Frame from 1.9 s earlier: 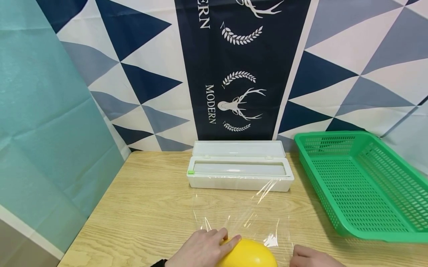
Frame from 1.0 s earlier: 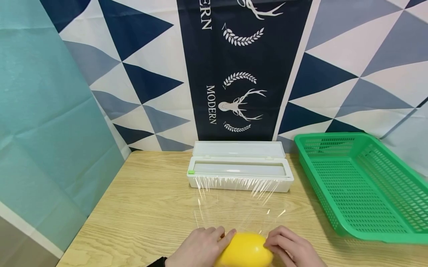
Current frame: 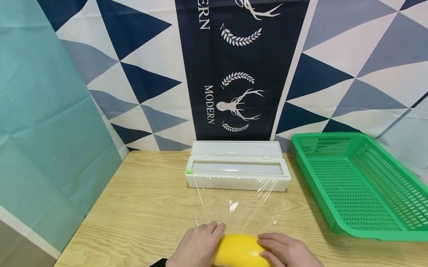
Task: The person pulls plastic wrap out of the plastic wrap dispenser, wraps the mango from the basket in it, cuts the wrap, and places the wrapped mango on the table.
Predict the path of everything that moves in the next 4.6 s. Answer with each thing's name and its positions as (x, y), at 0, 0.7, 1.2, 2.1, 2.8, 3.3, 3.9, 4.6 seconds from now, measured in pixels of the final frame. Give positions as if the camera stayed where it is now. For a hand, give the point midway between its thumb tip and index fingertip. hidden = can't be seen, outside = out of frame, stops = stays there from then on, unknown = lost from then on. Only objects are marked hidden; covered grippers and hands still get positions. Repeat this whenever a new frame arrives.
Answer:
yellow mango: (241, 251) (241, 251) (245, 247) (245, 243) (243, 238) (244, 233) (245, 228) (246, 226)
clear plastic wrap sheet: (237, 211) (237, 209) (239, 208) (239, 206) (239, 203) (239, 202) stops
left hand: (226, 242) (231, 242) (236, 245) (239, 238) (236, 228) (237, 228) (246, 240) (246, 229)
right hand: (264, 249) (256, 264) (261, 249) (258, 243) (256, 238) (259, 230) (259, 221) (260, 216)

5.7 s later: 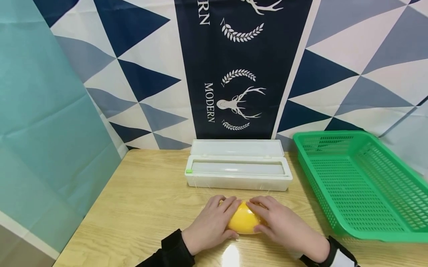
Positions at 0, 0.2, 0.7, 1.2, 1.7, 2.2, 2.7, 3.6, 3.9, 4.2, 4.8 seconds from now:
yellow mango: (243, 218) (243, 218) (245, 218) (245, 213) (245, 210) (244, 210) (244, 206) (244, 199) (244, 196) (243, 193) (242, 192)
left hand: (247, 220) (248, 219) (248, 219) (244, 214) (244, 211) (245, 209) (243, 207) (240, 199) (240, 197) (239, 193) (238, 190)
right hand: (256, 216) (256, 216) (257, 215) (256, 213) (259, 207) (253, 216) (259, 211) (262, 197) (262, 193) (261, 189) (261, 187)

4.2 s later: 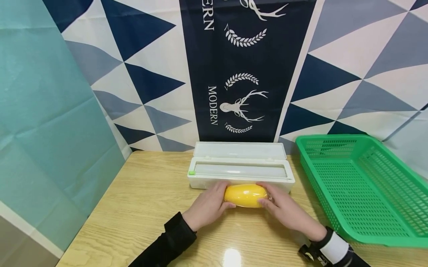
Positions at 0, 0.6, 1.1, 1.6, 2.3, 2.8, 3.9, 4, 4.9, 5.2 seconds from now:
right hand: (264, 191) (263, 190) (264, 190) (262, 192) (262, 192) (261, 191) (267, 192) (269, 189) (262, 200) (263, 200)

